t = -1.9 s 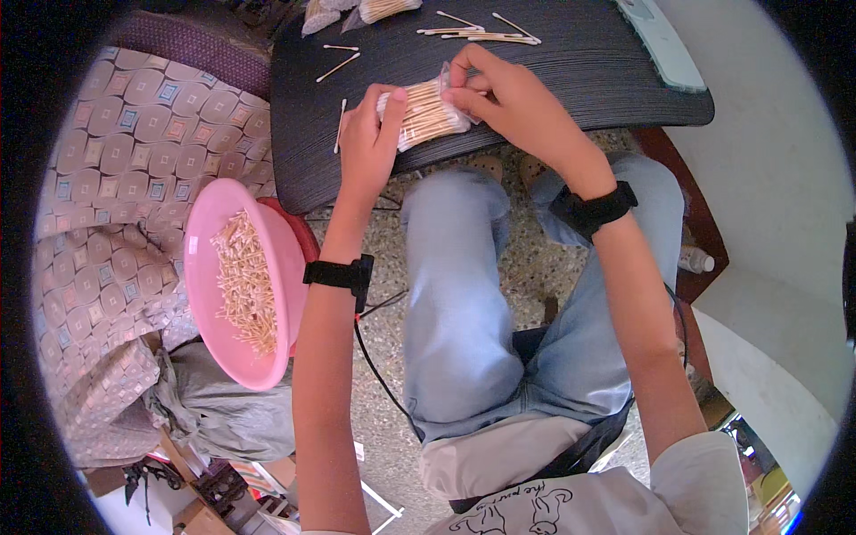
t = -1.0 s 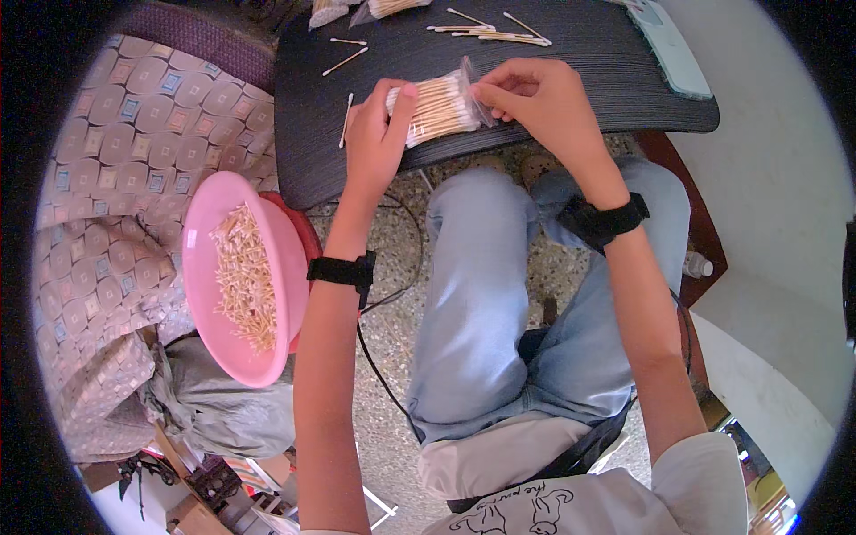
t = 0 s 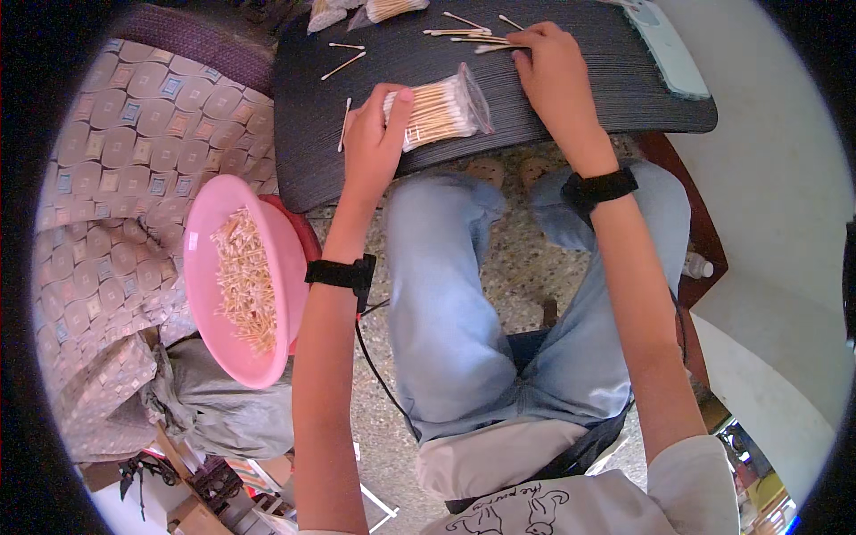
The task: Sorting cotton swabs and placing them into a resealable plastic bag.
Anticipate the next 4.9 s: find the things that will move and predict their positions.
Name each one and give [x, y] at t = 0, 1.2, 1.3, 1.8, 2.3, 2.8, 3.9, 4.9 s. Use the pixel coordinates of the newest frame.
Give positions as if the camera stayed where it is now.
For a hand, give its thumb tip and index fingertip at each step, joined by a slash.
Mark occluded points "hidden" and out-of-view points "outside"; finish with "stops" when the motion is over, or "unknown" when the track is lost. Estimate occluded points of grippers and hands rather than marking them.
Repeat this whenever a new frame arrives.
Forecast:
clear resealable bag of cotton swabs: [435, 111] [434, 110] [434, 110] [434, 111] [430, 112] [430, 111] [425, 109] [427, 51]
wooden cotton swab: [499, 48] [481, 100] [481, 100] [474, 103] hidden hidden hidden hidden
left hand: [406, 94]/[408, 97] [407, 92]/[407, 98] [407, 92]/[407, 98] [407, 91]/[409, 97] [406, 91]/[407, 97] [405, 91]/[406, 94] [401, 91]/[401, 92] [437, 46]/[420, 24]
right hand: [516, 46]/[515, 35] [508, 98]/[504, 101] [509, 98]/[504, 102] [499, 102]/[497, 103] [461, 103]/[466, 97] [465, 100]/[472, 99] [467, 96]/[474, 87] [454, 54]/[444, 44]

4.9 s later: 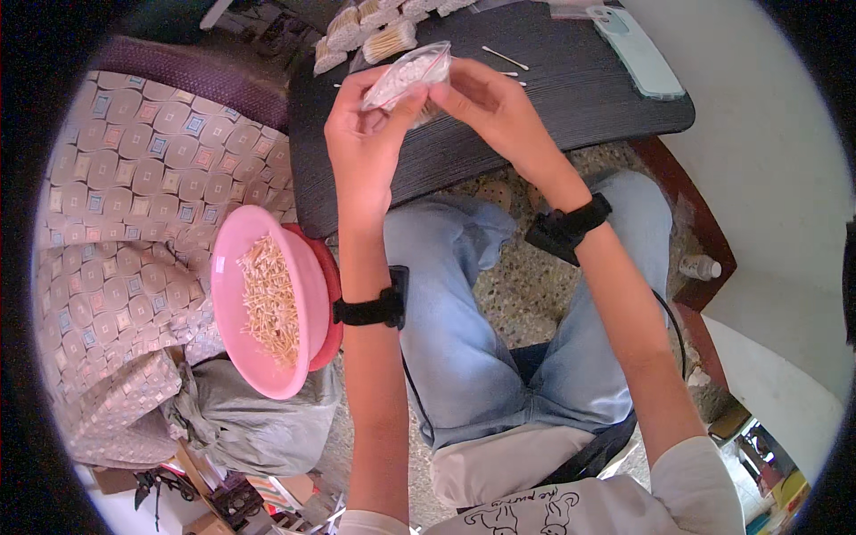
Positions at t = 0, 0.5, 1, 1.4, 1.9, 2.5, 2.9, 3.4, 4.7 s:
clear resealable bag of cotton swabs: [413, 91] [451, 106] [456, 114] [457, 113] [447, 114] [444, 119] [439, 123] [426, 132] [417, 124]
left hand: [419, 87]/[406, 67] [433, 92]/[438, 80] [442, 94]/[449, 79] [436, 90]/[450, 83] [416, 93]/[414, 85] [404, 100]/[400, 90] [403, 102]/[399, 88] [375, 110]/[379, 103] [375, 111]/[371, 101]
right hand: [435, 92]/[429, 82] [449, 81]/[435, 81] [457, 85]/[443, 82] [464, 82]/[448, 82] [465, 75]/[462, 71] [467, 76]/[461, 69] [445, 91]/[444, 82] [439, 98]/[442, 91] [438, 91]/[435, 79]

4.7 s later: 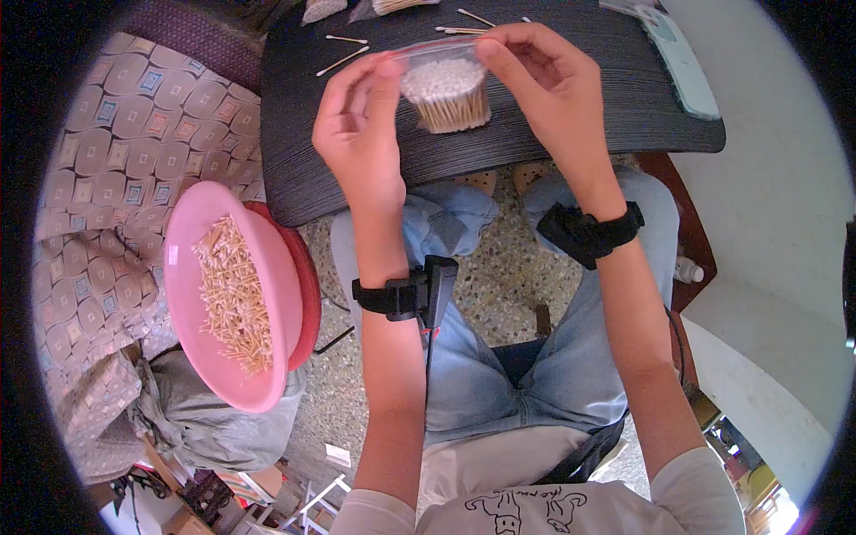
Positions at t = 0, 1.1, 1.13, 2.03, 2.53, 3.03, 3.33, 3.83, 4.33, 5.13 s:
clear resealable bag of cotton swabs: [447, 92] [444, 97] [439, 97] outside outside outside outside outside outside hidden
left hand: [394, 68]/[387, 54] [404, 56]/[405, 52] [395, 53]/[400, 50] [433, 73]/[434, 62] [447, 69]/[449, 61] [445, 69]/[465, 66] [453, 74]/[462, 70] [491, 60]/[504, 56] [504, 52]/[516, 45] [483, 43]/[499, 43]
right hand: [482, 57]/[478, 42] [450, 72]/[448, 52] [446, 75]/[447, 55] outside outside [526, 75]/[498, 74] [406, 531]/[377, 522] outside [509, 529]/[515, 519] [485, 465]/[466, 445]

